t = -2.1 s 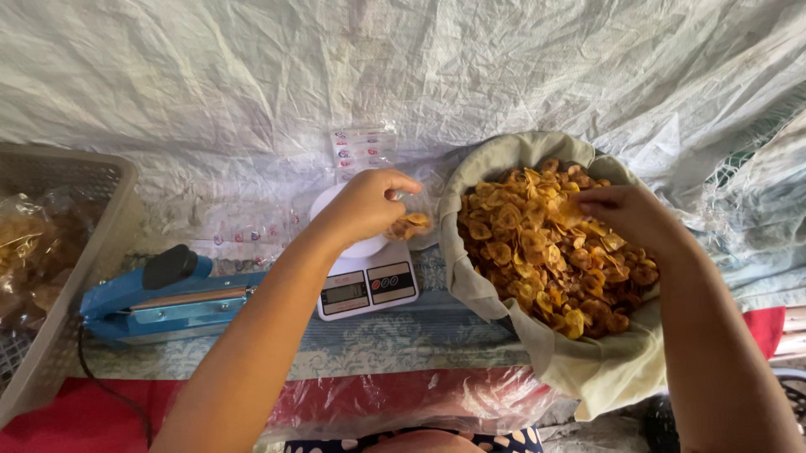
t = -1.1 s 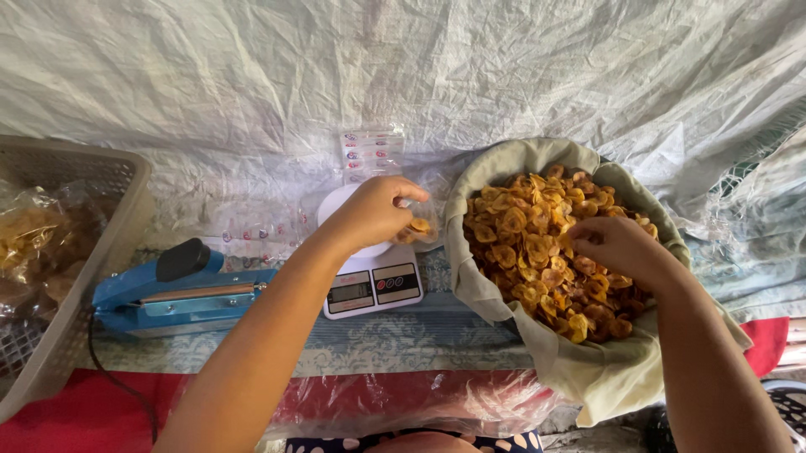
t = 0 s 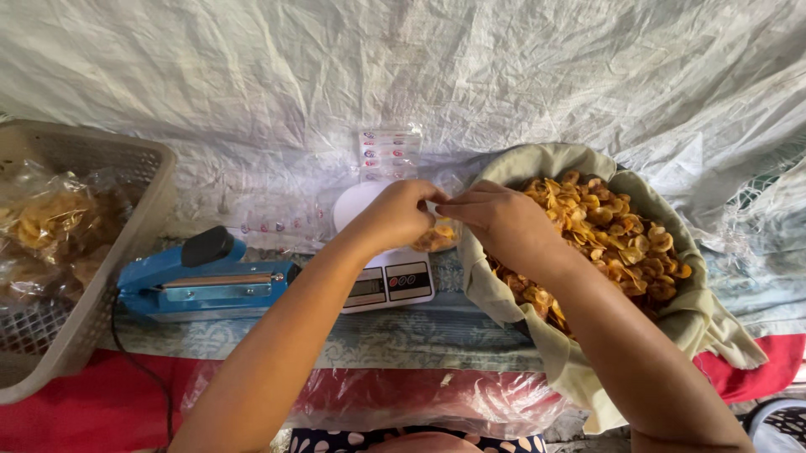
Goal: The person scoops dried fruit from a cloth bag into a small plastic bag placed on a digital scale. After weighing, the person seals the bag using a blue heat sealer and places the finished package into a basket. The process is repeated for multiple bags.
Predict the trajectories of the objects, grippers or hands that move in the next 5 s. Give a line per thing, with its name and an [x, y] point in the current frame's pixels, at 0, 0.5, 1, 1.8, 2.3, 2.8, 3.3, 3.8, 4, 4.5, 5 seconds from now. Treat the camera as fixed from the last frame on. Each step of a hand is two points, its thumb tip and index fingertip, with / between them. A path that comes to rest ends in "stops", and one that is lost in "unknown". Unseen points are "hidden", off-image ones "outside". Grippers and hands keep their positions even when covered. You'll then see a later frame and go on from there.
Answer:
small clear plastic bag of banana chips: [437, 230] [434, 225] [435, 225] [440, 222] [441, 219] [447, 218] [439, 220] [443, 223] [446, 220] [437, 223] [416, 220]
left hand: [428, 221]/[444, 205] [419, 213]/[441, 196] [420, 212]/[441, 195] [432, 217]/[445, 199] [432, 207]/[450, 188] [442, 208]/[463, 189] [435, 206]/[457, 183] [435, 209]/[452, 191] [437, 212]/[454, 193] [432, 211]/[447, 188] [399, 207]/[427, 193]
right hand: [465, 216]/[437, 203] [543, 238]/[536, 210] [578, 205]/[576, 200] [470, 202]/[460, 189] [557, 215]/[550, 198] [552, 193]/[546, 186] [529, 167]/[514, 157] [578, 208]/[571, 194] [571, 206]/[565, 197] [466, 202]/[458, 189] [452, 215]/[433, 209]

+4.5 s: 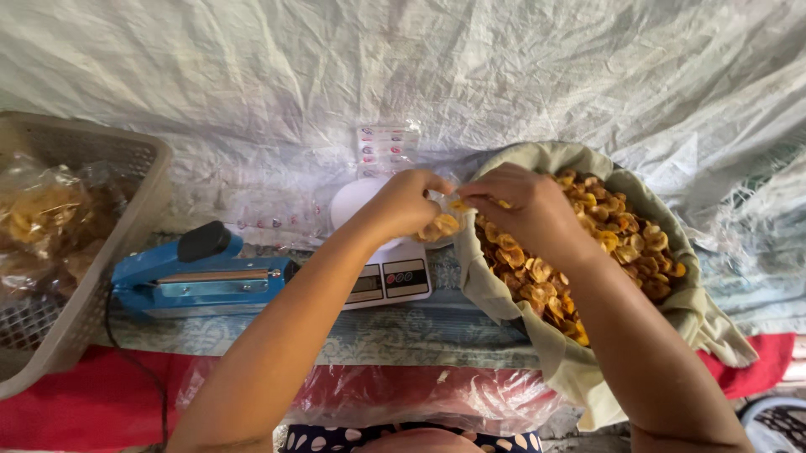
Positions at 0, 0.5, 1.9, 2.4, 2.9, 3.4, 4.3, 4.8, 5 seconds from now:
small clear plastic bag of banana chips: [440, 221] [418, 219] [366, 212] [367, 213] [367, 213] [367, 213] [358, 210] [387, 235] [389, 216]
left hand: [435, 210]/[450, 187] [402, 206]/[429, 192] [374, 252]/[393, 243] [376, 227]/[389, 217] [339, 201]/[348, 190] [340, 225]/[349, 222] [360, 247]/[356, 238] [353, 220]/[350, 209] [358, 238]/[362, 222]
right hand: [469, 202]/[462, 188] [454, 214]/[436, 208] [535, 180]/[525, 169] [569, 211]/[569, 206] [422, 281]/[413, 271] [423, 243]/[438, 250] [409, 261]/[384, 233] [416, 216]/[425, 215] [421, 219]/[429, 217]

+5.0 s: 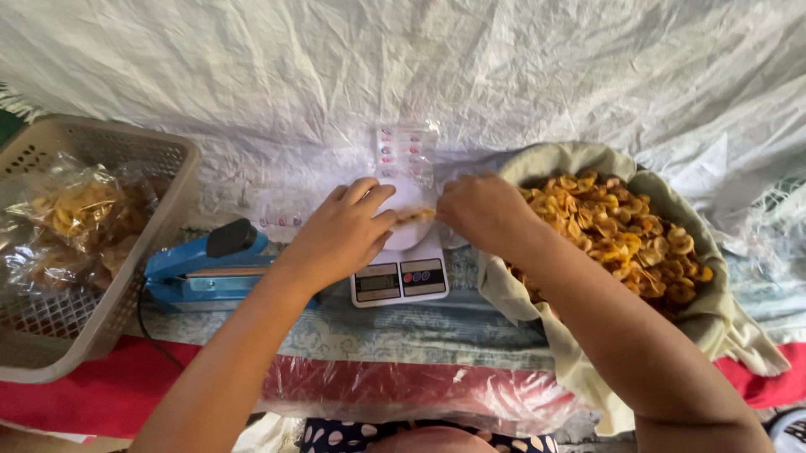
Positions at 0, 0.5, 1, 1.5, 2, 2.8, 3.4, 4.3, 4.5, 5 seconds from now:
small clear plastic bag of banana chips: [413, 216] [427, 233] [426, 184] [409, 187] [412, 217] [412, 212] [411, 217] [387, 209] [388, 216] [364, 232]
left hand: [384, 237]/[388, 222] [408, 246]/[394, 237] [409, 172]/[401, 134] [393, 175]/[399, 168] [396, 195]/[401, 196] [381, 219]/[375, 198] [380, 208]/[378, 186] [364, 195]/[368, 192] [364, 201]/[367, 200] [322, 210]/[329, 212]
right hand: [446, 220]/[453, 218] [458, 235]/[461, 224] [459, 164]/[462, 121] [432, 168]/[422, 169] [431, 200]/[426, 196] [448, 181]/[435, 183] [442, 180]/[419, 184] [425, 198]/[410, 203] [428, 201]/[408, 195] [385, 201]/[369, 203]

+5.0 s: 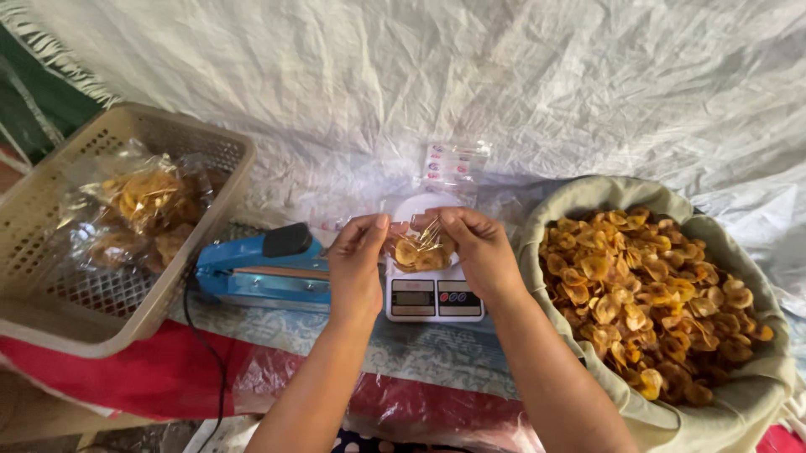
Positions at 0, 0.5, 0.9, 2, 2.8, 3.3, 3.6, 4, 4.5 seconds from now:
small clear plastic bag of banana chips: [419, 245] [398, 251] [394, 251] [412, 251] [287, 283] [277, 281] [279, 281] [270, 276] [270, 274]
left hand: [382, 220]/[387, 221] [360, 228]/[363, 229] [351, 221]/[362, 221] [376, 228]/[385, 228] [270, 295]/[262, 273] [272, 289]/[248, 266] [272, 291]/[265, 271] [280, 291]/[252, 278] [293, 291]/[254, 275]
right hand: [446, 217]/[428, 217] [411, 219]/[397, 224] [417, 226]/[403, 215] [434, 222]/[416, 219] [302, 284]/[268, 280] [303, 288]/[267, 282] [306, 293]/[274, 288] [317, 286]/[279, 266] [278, 276]/[248, 261]

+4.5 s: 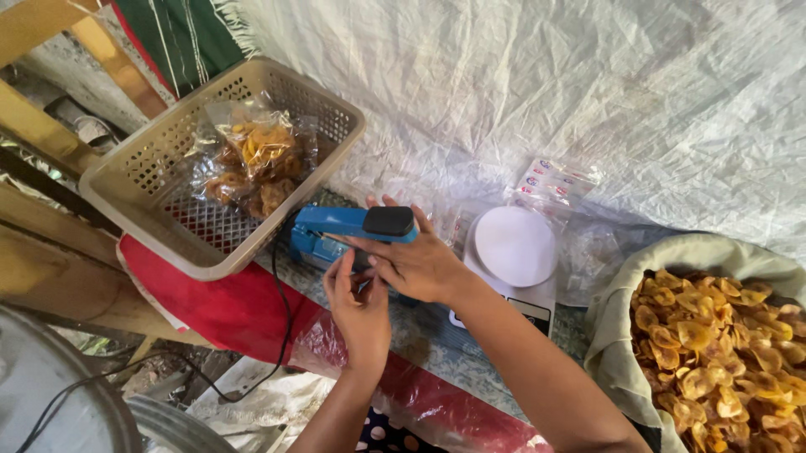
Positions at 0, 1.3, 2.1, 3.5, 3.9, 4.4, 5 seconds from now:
small clear plastic bag of banana chips: [368, 254] [369, 249] [383, 223] [384, 222] [375, 222] [374, 250] [369, 235]
right hand: [376, 259]/[353, 236] [396, 250]/[381, 212] [410, 269]/[395, 242] [414, 268]/[398, 244] [413, 264]/[392, 238] [400, 244]/[379, 222] [402, 252]/[382, 229]

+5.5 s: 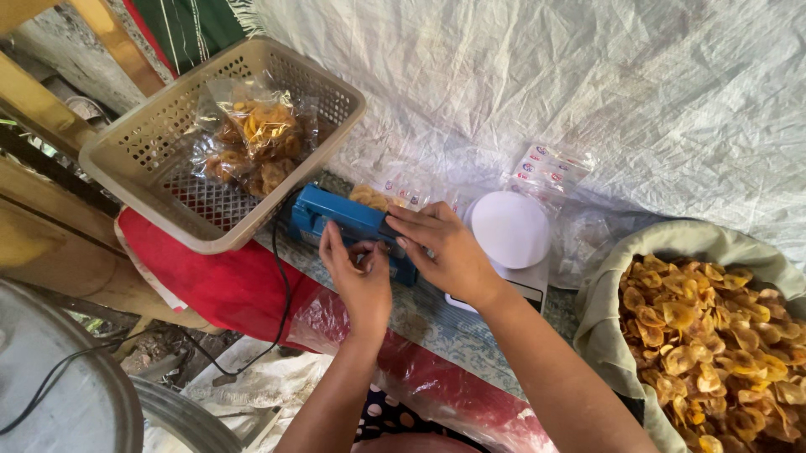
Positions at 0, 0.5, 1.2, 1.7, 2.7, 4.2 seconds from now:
small clear plastic bag of banana chips: [371, 201] [369, 200] [373, 201] [368, 200] [377, 207] [390, 232]
left hand: [380, 248]/[330, 219] [380, 245]/[329, 216] [380, 246]/[326, 217] [382, 245]/[327, 217] [365, 243]/[369, 250] [390, 236]/[395, 242]
right hand: [401, 245]/[387, 218] [400, 242]/[385, 214] [403, 247]/[386, 219] [402, 236]/[385, 211] [399, 250]/[391, 226] [414, 221]/[409, 182]

